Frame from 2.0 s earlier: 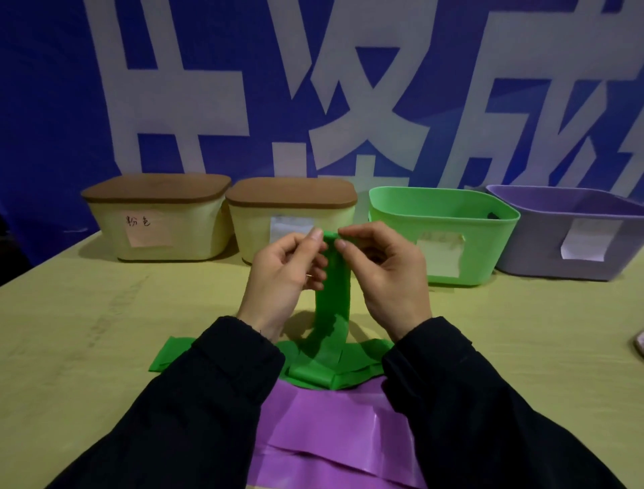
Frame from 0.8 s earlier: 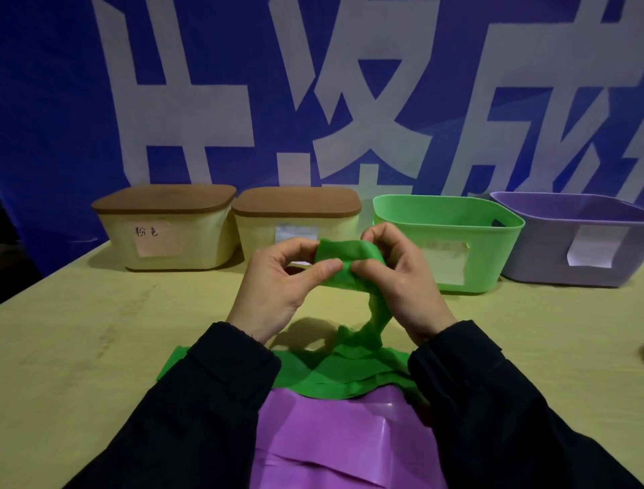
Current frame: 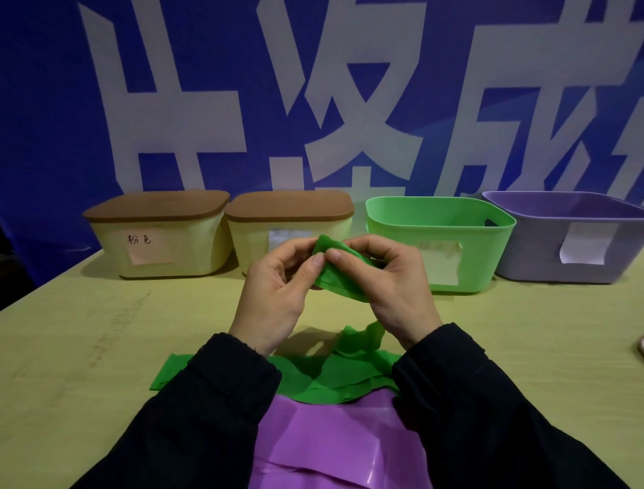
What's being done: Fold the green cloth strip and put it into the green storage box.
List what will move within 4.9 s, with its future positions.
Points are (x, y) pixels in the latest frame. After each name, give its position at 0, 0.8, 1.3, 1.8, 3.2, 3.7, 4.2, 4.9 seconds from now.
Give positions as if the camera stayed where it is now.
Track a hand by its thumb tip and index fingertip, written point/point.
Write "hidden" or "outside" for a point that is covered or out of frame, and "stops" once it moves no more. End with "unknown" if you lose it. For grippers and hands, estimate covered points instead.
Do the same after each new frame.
left hand: (320, 257)/(328, 239) (320, 257)/(328, 238) (329, 267)/(332, 249) (322, 266)/(333, 249) (332, 268)/(337, 247) (324, 263)/(333, 247) (322, 261)/(320, 243) (323, 263)/(337, 256)
right hand: (332, 254)/(332, 253) (335, 255)/(340, 249) (335, 257)/(329, 259) (331, 262)/(337, 260) (342, 261)/(334, 262) (335, 261)/(345, 259) (336, 255)/(341, 267) (333, 256)/(339, 265)

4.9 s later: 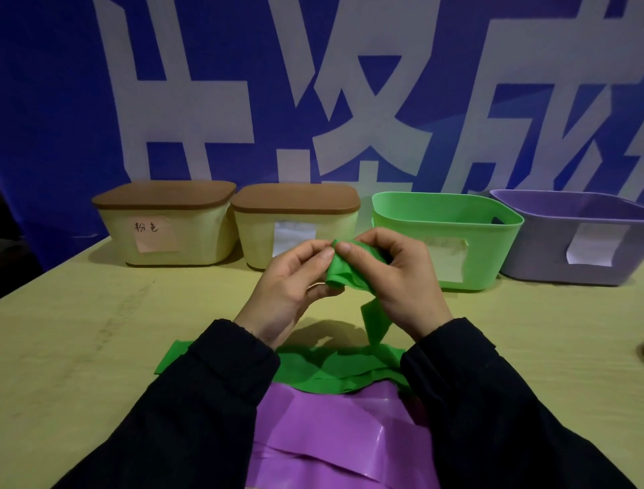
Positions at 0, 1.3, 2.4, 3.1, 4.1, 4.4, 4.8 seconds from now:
green cloth strip: (352, 272) (345, 272) (342, 267) (343, 267) (343, 259) stops
left hand: (328, 255)/(343, 248) (322, 250)/(338, 239) (326, 261)/(325, 241) (318, 249)/(322, 237) (323, 248)/(321, 229) (315, 244)/(322, 230) (326, 250)/(324, 236)
right hand: (339, 248)/(344, 257) (340, 258)/(347, 269) (350, 256)/(355, 265) (351, 260)/(359, 263) (362, 251)/(364, 252) (366, 246)/(364, 249) (360, 249)/(358, 249)

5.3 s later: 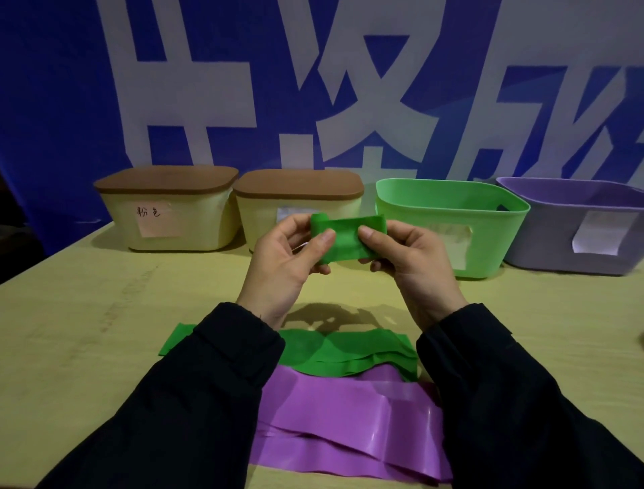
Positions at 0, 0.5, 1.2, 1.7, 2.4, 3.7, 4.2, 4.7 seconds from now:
green cloth strip: (347, 238) (345, 236) (347, 240) (343, 242) (337, 239) (333, 238) (334, 240) (384, 225)
left hand: (331, 236)/(328, 220) (324, 229)/(318, 217) (332, 237)/(336, 216) (340, 239)/(327, 225) (336, 234)/(335, 219) (341, 242)/(340, 227) (331, 244)/(339, 232) (386, 230)/(379, 219)
right hand: (362, 233)/(357, 231) (369, 231)/(358, 233) (360, 230)/(353, 235) (355, 236)/(354, 236) (353, 238)/(352, 237) (346, 243)/(355, 243) (343, 247)/(348, 243) (398, 228)/(391, 218)

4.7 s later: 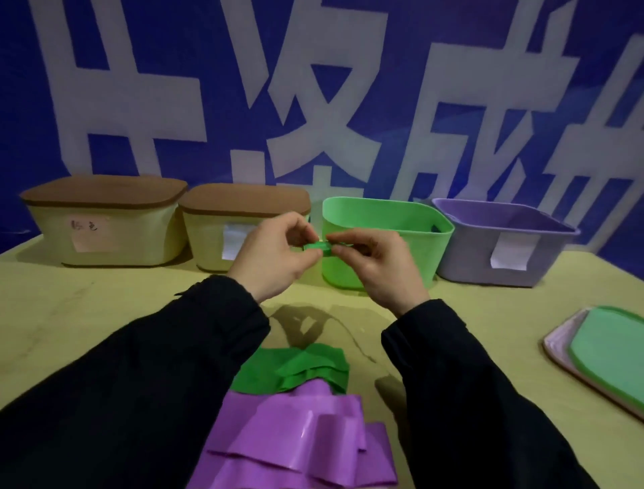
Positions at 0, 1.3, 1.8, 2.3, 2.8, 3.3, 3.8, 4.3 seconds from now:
green cloth strip: (268, 368) (268, 368) (268, 368) (180, 350) (214, 305) (249, 234) (295, 316) (294, 319)
left hand: (321, 251)/(315, 241) (167, 305)/(158, 319) (110, 355)/(96, 359) (130, 272)/(128, 285) (127, 192)/(138, 188) (248, 113)/(268, 112) (293, 254)/(290, 249) (290, 273)/(286, 269)
right hand: (333, 249)/(327, 240) (227, 320)/(233, 319) (214, 326)/(218, 325) (228, 317)/(235, 319) (205, 302)/(213, 254) (311, 190)/(288, 183) (294, 266)/(294, 268) (298, 271)/(297, 271)

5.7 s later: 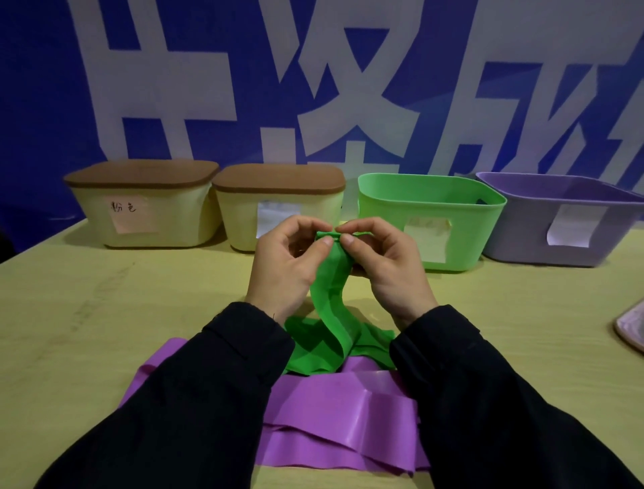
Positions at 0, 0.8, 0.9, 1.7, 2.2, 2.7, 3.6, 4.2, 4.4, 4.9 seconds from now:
green cloth strip: (329, 292) (324, 291) (334, 289) (336, 294) (343, 291) (333, 288) (322, 283) (355, 263) (358, 267) (350, 263)
left hand: (329, 239)/(331, 230) (329, 236)/(331, 230) (330, 236)/(334, 230) (336, 242)/(335, 231) (334, 242)/(333, 232) (328, 237)/(324, 223) (335, 244)/(343, 238) (325, 234)/(332, 215) (327, 233)/(337, 215) (337, 242)/(333, 222)
right hand: (343, 240)/(338, 235) (344, 240)/(342, 229) (345, 239)/(344, 225) (344, 239)/(342, 234) (349, 235)/(342, 235) (349, 234)/(345, 227) (347, 251)/(322, 220) (348, 232)/(354, 233) (335, 238)/(337, 233) (348, 236)/(334, 242)

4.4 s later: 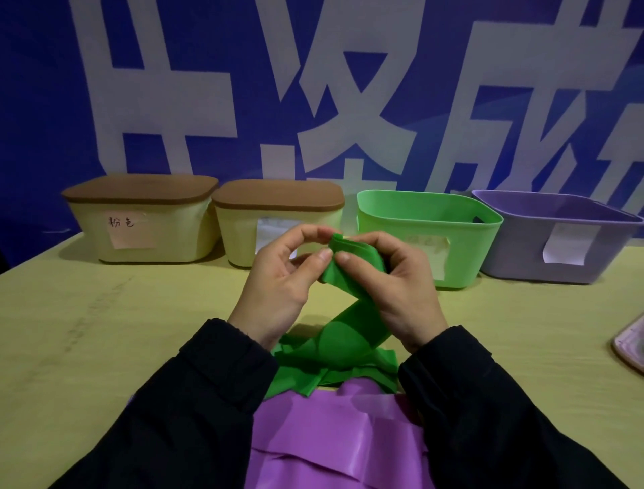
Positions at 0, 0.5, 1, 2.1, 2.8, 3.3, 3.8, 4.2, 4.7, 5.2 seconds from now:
green cloth strip: (360, 287) (352, 283) (352, 277) (350, 273) (351, 278) (351, 278) (348, 273) stops
left hand: (329, 253)/(340, 236) (338, 262)/(335, 241) (326, 251)/(335, 229) (321, 246)/(329, 233) (334, 257)/(343, 241) (337, 257)/(339, 241) (334, 258)/(334, 232) stops
right hand: (336, 258)/(339, 253) (350, 256)/(336, 262) (343, 251)/(345, 250) (346, 252)/(347, 258) (343, 255)/(343, 252) (344, 258)/(346, 254) (344, 255)/(346, 258) (345, 253)/(352, 258) (343, 254)/(352, 266) (345, 255)/(353, 255)

